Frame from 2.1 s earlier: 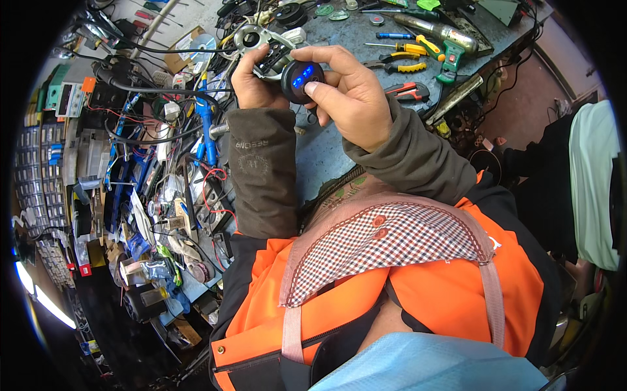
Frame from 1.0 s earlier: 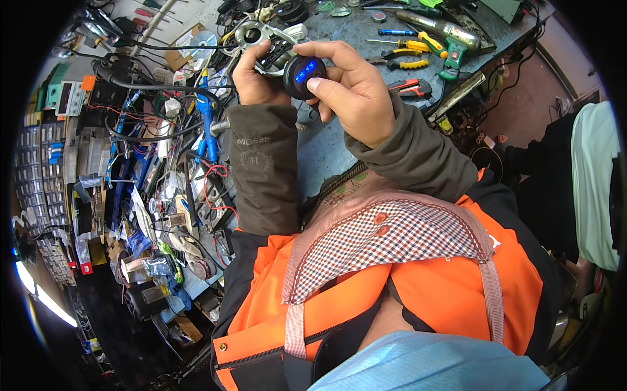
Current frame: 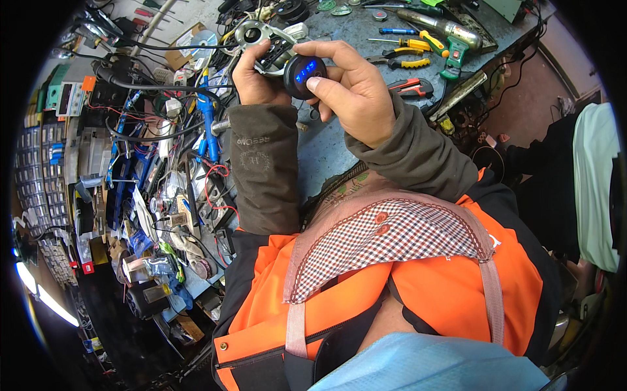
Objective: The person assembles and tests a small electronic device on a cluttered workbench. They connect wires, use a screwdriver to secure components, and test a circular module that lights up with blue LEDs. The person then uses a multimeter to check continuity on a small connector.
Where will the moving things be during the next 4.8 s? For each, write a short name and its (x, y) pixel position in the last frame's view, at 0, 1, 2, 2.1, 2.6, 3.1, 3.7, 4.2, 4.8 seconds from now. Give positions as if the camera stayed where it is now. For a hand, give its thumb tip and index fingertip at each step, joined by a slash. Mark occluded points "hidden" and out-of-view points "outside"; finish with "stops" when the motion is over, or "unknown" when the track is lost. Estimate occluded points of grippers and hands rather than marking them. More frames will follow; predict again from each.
black massage gun with round blue LED display: (274, 54) (274, 54) (275, 55) (275, 55) (276, 55) (275, 55) (276, 55) (272, 60) (255, 88)
left hand: (257, 42)/(275, 37) (257, 42)/(278, 39) (257, 42)/(276, 37) (257, 42)/(276, 37) (258, 42)/(277, 38) (257, 42)/(276, 37) (257, 42)/(277, 37) (249, 45)/(273, 40) (201, 80)/(235, 62)
right hand: (313, 84)/(296, 55) (311, 84)/(294, 54) (312, 85)/(295, 56) (312, 85)/(295, 56) (314, 84)/(296, 56) (313, 82)/(298, 49) (313, 84)/(299, 49) (311, 99)/(299, 55) (334, 114)/(318, 90)

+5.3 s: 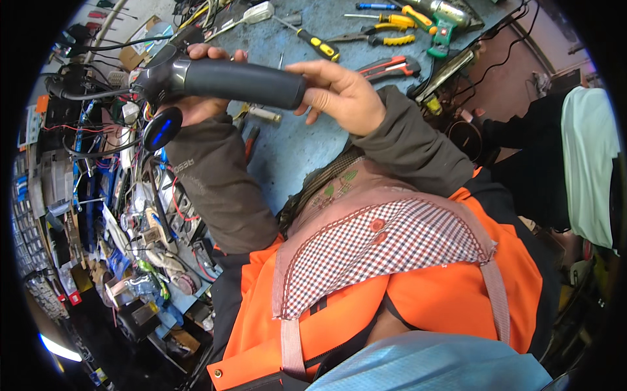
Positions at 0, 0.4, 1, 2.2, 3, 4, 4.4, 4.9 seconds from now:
black massage gun with round blue LED display: (206, 79) (216, 73) (226, 69) (183, 83) (232, 63) (223, 74) (218, 81) (218, 81)
left hand: (149, 105)/(187, 50) (167, 67)/(184, 57) (175, 68)/(192, 56) (128, 92)/(176, 50) (242, 48)/(231, 61) unknown
right hand: (303, 95)/(286, 71) (307, 86)/(284, 60) (305, 86)/(285, 59) (311, 110)/(297, 98) (310, 119)/(298, 116) (327, 140)/(318, 132) (323, 148)/(323, 140) (364, 179)/(364, 177)

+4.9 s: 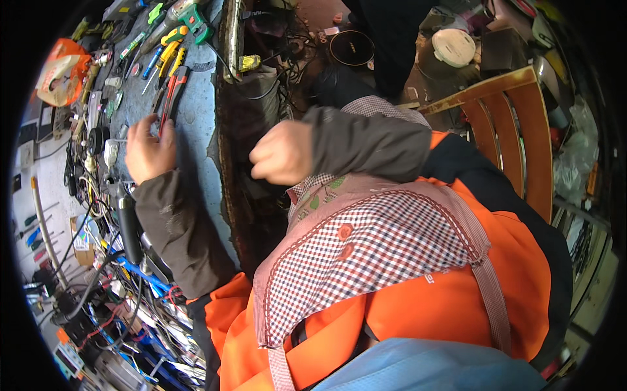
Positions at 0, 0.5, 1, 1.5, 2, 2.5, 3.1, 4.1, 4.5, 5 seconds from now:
left hand: (164, 124)/(152, 119) (174, 191)/(172, 193) (242, 101)/(241, 103) (223, 10)/(217, 8) outside outside/(140, 2) outside (142, 13)/(142, 25) (182, 189)/(185, 192) (193, 185)/(197, 191)
right hand: (269, 167)/(267, 166) (356, 97)/(361, 97) (346, 93)/(353, 92) (343, 93)/(351, 92) (343, 93)/(351, 92) (340, 95)/(344, 95) (343, 93)/(349, 92) (340, 94)/(346, 92) (343, 94)/(349, 92) (347, 92)/(352, 90)

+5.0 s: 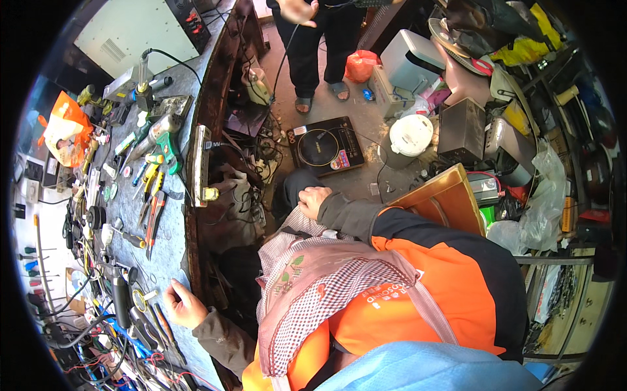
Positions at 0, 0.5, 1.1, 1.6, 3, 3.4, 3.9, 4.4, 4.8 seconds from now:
black power cord: (283, 61) (283, 61) (283, 61) (283, 61) (283, 61) (264, 45) (231, 98) (228, 280) (228, 353)
left hand: (172, 281)/(176, 285) (175, 279)/(177, 283) (171, 279)/(173, 283) (171, 278)/(175, 283) (177, 275)/(179, 281) (178, 274)/(179, 280) (218, 255)/(203, 247) (156, 336)/(168, 320) outside
right hand: (301, 203)/(306, 200) (301, 201)/(306, 200) (301, 201)/(305, 199) (299, 198)/(304, 197) (328, 33)/(352, 19) (275, 50)/(264, 45) (231, 74)/(225, 80) (250, 199)/(247, 203) (275, 203)/(280, 205)

